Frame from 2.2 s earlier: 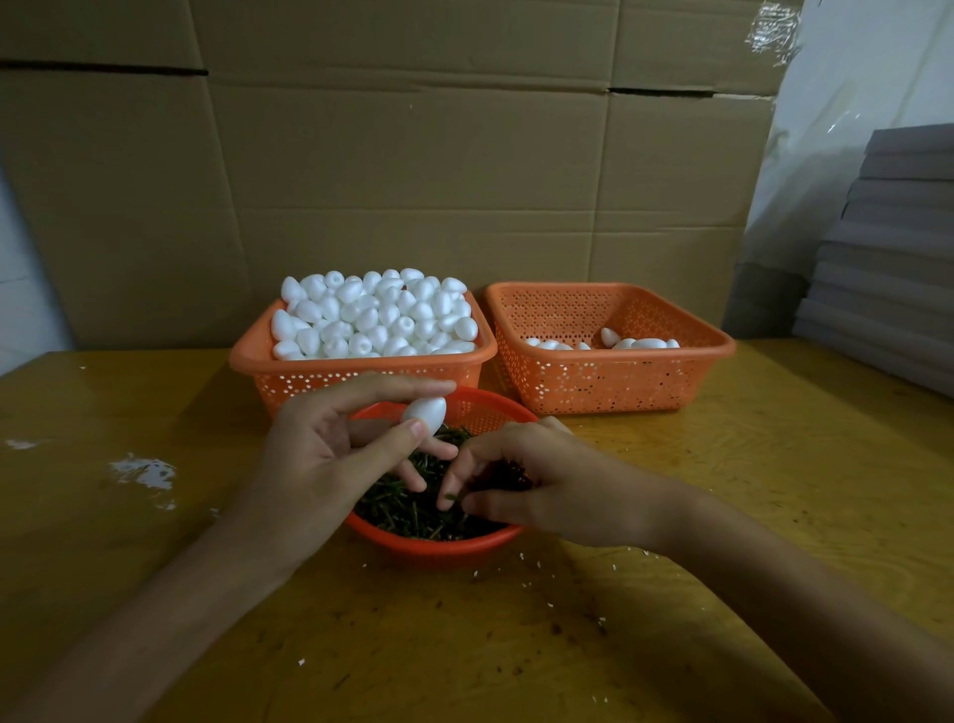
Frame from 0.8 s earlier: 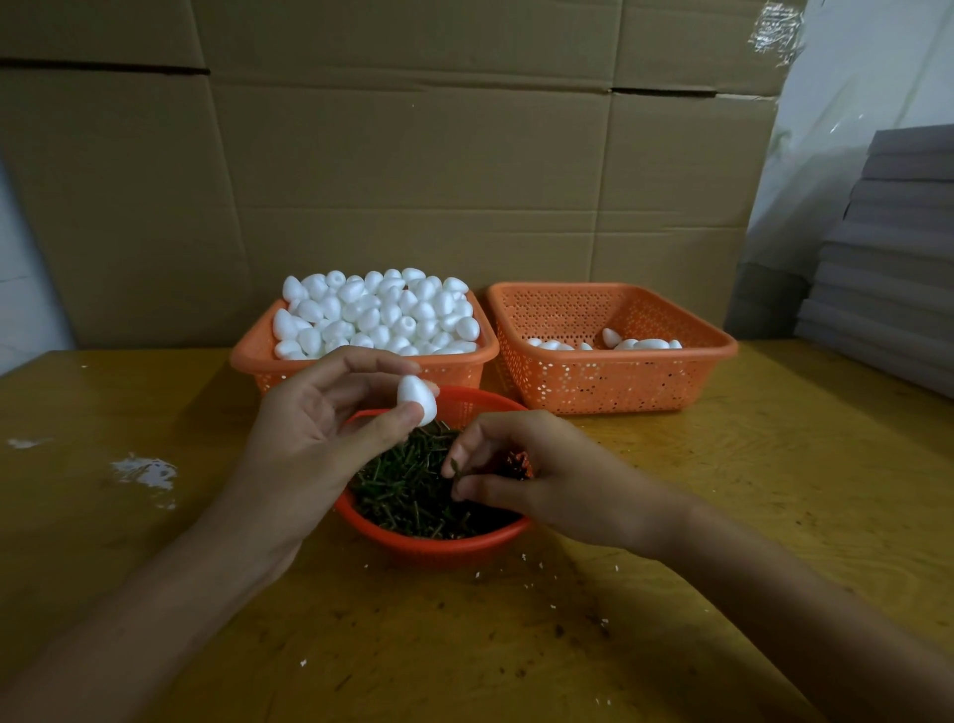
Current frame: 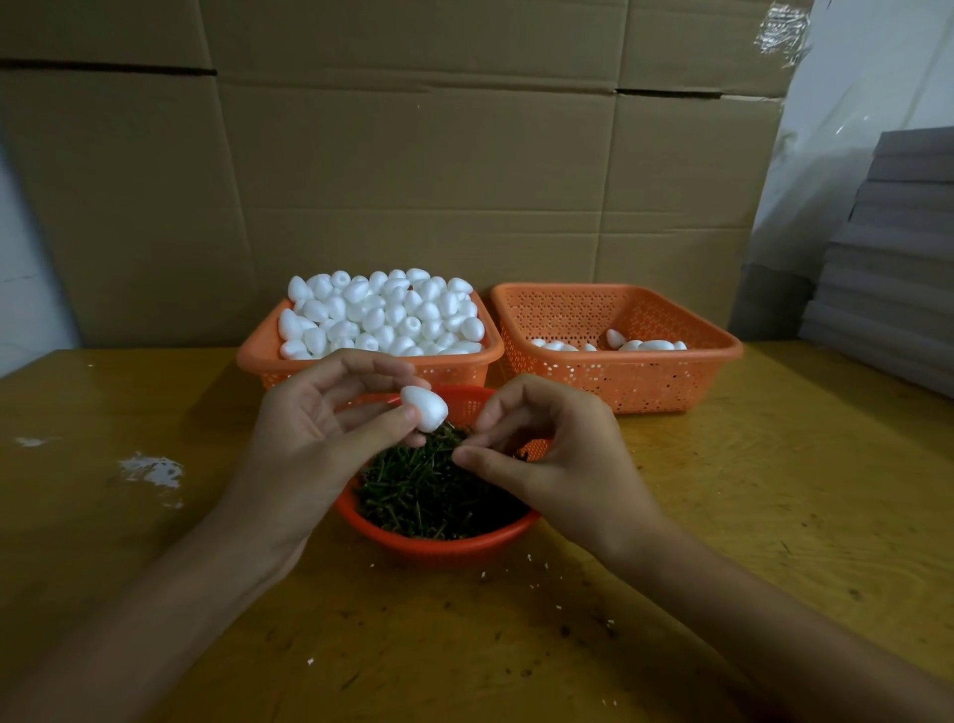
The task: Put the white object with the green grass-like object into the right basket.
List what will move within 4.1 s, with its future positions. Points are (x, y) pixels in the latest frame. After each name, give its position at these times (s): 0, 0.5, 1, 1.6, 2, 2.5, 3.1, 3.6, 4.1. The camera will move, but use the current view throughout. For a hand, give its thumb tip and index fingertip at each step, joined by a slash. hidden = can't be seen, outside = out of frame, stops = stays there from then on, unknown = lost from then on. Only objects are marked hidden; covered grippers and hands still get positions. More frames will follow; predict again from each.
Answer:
white foam egg: (425, 407) (442, 432) (447, 435) (452, 437) (453, 436) (510, 364) (651, 326) (621, 336) hidden
short green stem: (464, 440) (463, 452) (466, 453) (468, 455) (462, 461) (510, 390) (588, 363) (638, 346) hidden
left hand: (418, 413)/(413, 374) (440, 447)/(443, 408) (447, 449)/(452, 404) (451, 452)/(452, 412) (455, 455)/(452, 387) (457, 450)/(453, 389) (493, 517)/(476, 514) stops
right hand: (453, 457)/(482, 432) (455, 460)/(492, 441) (460, 462)/(500, 451) (460, 463)/(505, 448) (456, 469)/(512, 431) (509, 401)/(541, 391) (655, 331)/(662, 343) (646, 347)/(645, 345) (623, 340)/(631, 306)

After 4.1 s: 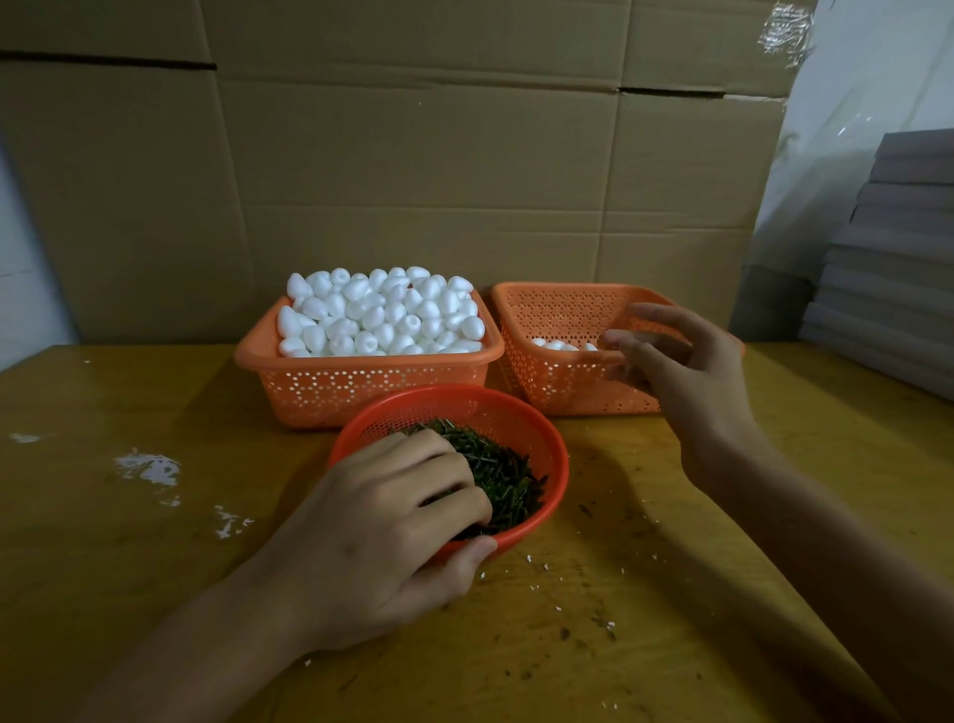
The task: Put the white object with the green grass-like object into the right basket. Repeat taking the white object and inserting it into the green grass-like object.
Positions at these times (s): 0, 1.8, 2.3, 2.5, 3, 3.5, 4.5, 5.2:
white foam egg: hidden hidden hidden (320, 299) (344, 375) (408, 416) (422, 435) (406, 422)
left hand: (494, 524)/(476, 520) (355, 347)/(343, 362) (354, 329)/(329, 325) (338, 310)/(302, 269) (365, 395)/(357, 356) (410, 431)/(421, 405) (430, 456)/(427, 404) (407, 449)/(401, 416)
right hand: (625, 340)/(633, 306) (453, 476)/(459, 480) (455, 476)/(462, 483) (455, 475)/(463, 484) (455, 477)/(462, 486) (459, 494)/(443, 466) (460, 482)/(443, 463) (457, 484)/(440, 475)

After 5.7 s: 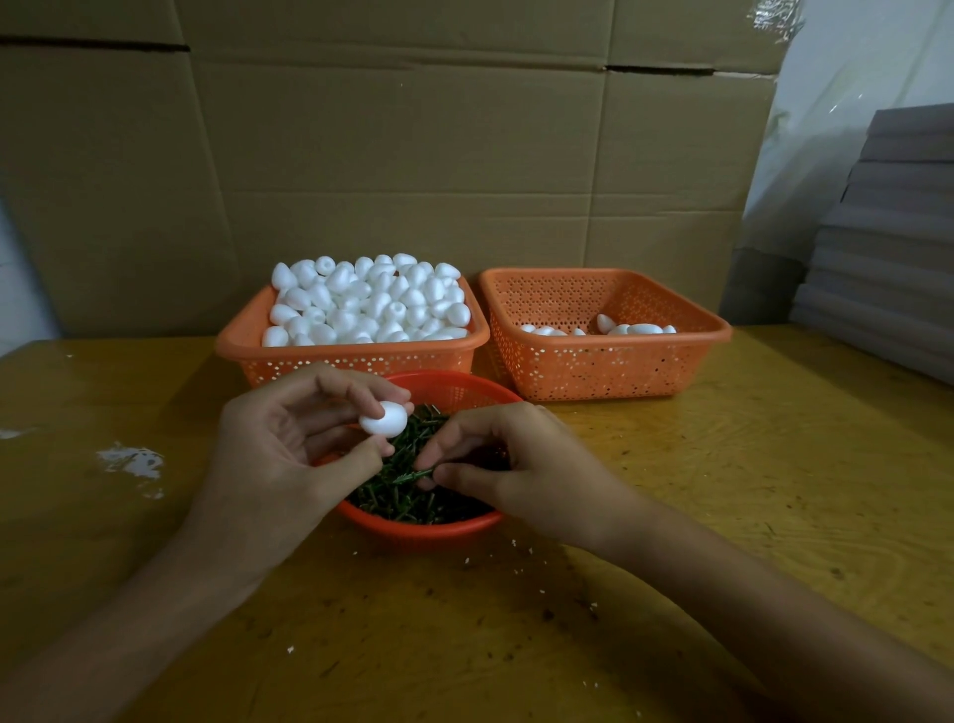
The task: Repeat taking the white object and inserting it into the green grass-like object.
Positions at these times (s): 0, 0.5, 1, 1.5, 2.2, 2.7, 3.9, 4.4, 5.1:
left hand: (385, 452)/(373, 425) (386, 453)/(382, 411) (389, 456)/(393, 412) (391, 457)/(400, 417) (396, 463)/(403, 415) (410, 453)/(407, 412) (379, 417)/(399, 381) (388, 434)/(399, 401) (386, 448)/(401, 412)
right hand: (442, 471)/(422, 463) (438, 471)/(422, 462) (440, 471)/(422, 463) (441, 470)/(423, 464) (437, 471)/(421, 462) (441, 470)/(422, 458) (426, 492)/(425, 491) (444, 497)/(443, 501) (435, 471)/(429, 456)

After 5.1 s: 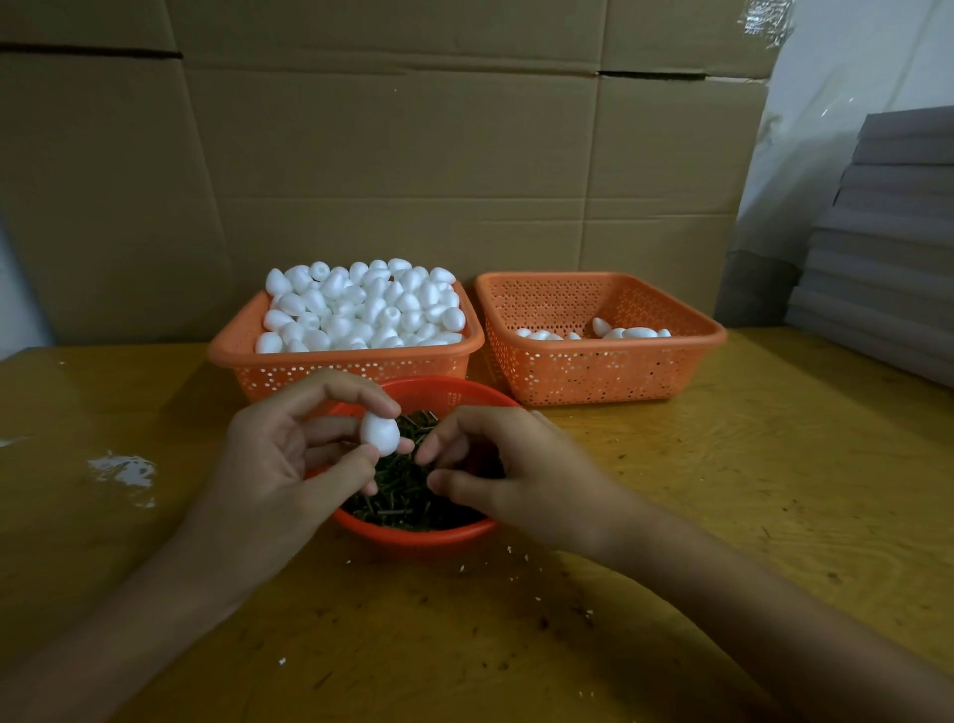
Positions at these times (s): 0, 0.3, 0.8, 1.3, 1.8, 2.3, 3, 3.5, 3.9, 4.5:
white foam egg: (380, 432) (375, 434) (378, 434) (371, 423) (372, 424) (396, 438) (400, 440) (407, 441) (414, 448) (421, 451)
left hand: (379, 455)/(395, 419) (378, 455)/(377, 430) (388, 458)/(378, 407) (376, 446)/(376, 398) (400, 446)/(374, 399) (394, 464)/(396, 421) (399, 467)/(394, 414) (401, 463)/(400, 407) (403, 471)/(410, 428) (425, 459)/(421, 419)
right hand: (430, 478)/(424, 463) (434, 474)/(433, 455) (432, 459)/(432, 446) (429, 449)/(436, 440) (429, 448)/(434, 440) (429, 454)/(460, 445) (426, 461)/(461, 446) (422, 473)/(456, 455) stops

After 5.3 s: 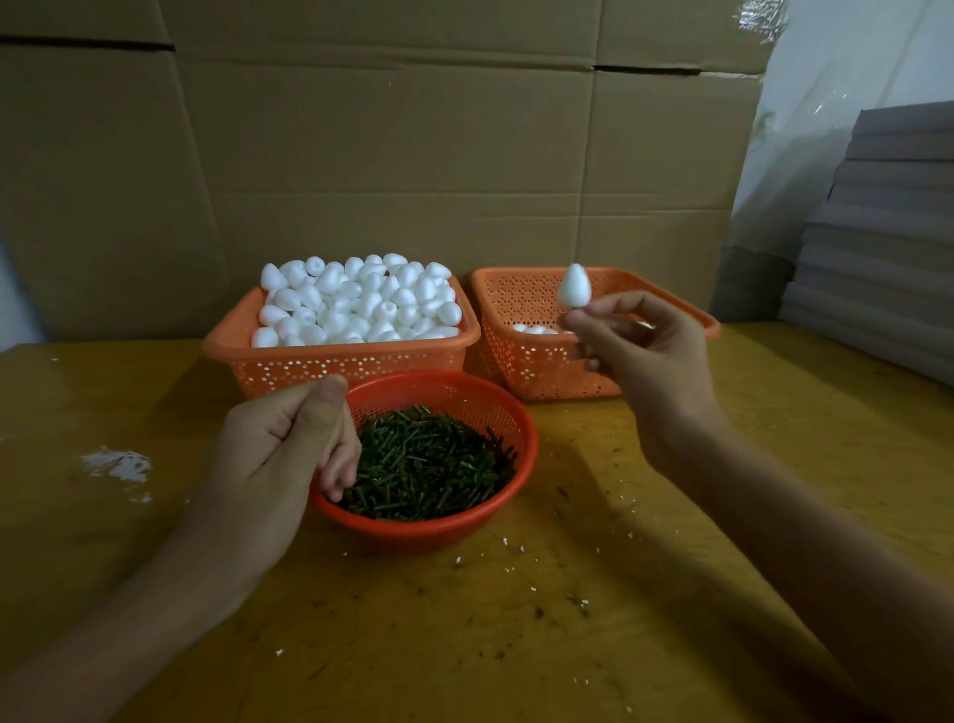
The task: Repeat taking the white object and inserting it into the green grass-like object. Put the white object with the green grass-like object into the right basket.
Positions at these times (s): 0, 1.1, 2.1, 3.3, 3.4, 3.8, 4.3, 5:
white foam egg: (575, 288) (618, 305) hidden hidden hidden hidden hidden hidden
white foam egg: hidden hidden hidden hidden hidden (360, 358) (364, 423) (361, 434)
short green stem: (575, 312) (631, 317) hidden hidden hidden hidden hidden hidden
short green stem: hidden hidden hidden hidden hidden hidden (415, 467) (426, 434)
left hand: (334, 373)/(333, 469) (356, 396)/(333, 489) (375, 407)/(335, 500) (396, 322)/(368, 368) (366, 324)/(363, 342) (375, 365)/(360, 326) (378, 432)/(366, 399) (382, 472)/(364, 401)
right hand: (574, 324)/(586, 317) (640, 325)/(639, 316) (399, 494)/(411, 502) (397, 490)/(405, 491) (399, 489)/(402, 490) (398, 493)/(406, 490) (432, 466)/(423, 458) (434, 453)/(439, 421)

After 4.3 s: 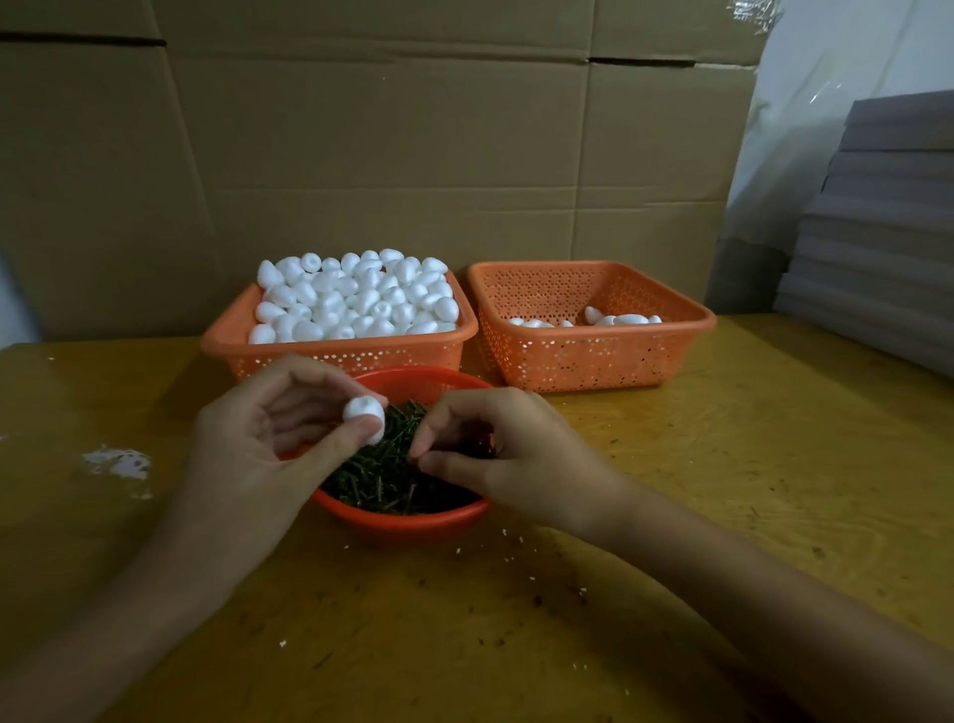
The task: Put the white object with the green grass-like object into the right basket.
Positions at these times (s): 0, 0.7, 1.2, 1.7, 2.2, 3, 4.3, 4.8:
white foam egg: (364, 417) (360, 429) (368, 431) (364, 421) (363, 421) (362, 438) (360, 436) (352, 425)
short green stem: (414, 461) (425, 428) (417, 426) (416, 433) (422, 429) (424, 425) (415, 429) (415, 431)
left hand: (377, 426)/(365, 394) (382, 465)/(363, 396) (378, 466)/(378, 415) (370, 454)/(361, 384) (365, 457)/(350, 380) (378, 471)/(362, 369) (381, 476)/(371, 410) (374, 461)/(366, 376)
right hand: (431, 460)/(422, 452) (433, 447)/(438, 416) (431, 443)/(424, 425) (430, 446)/(420, 429) (432, 443)/(423, 427) (435, 440)/(427, 424) (436, 443)/(426, 429) (433, 449)/(424, 432)

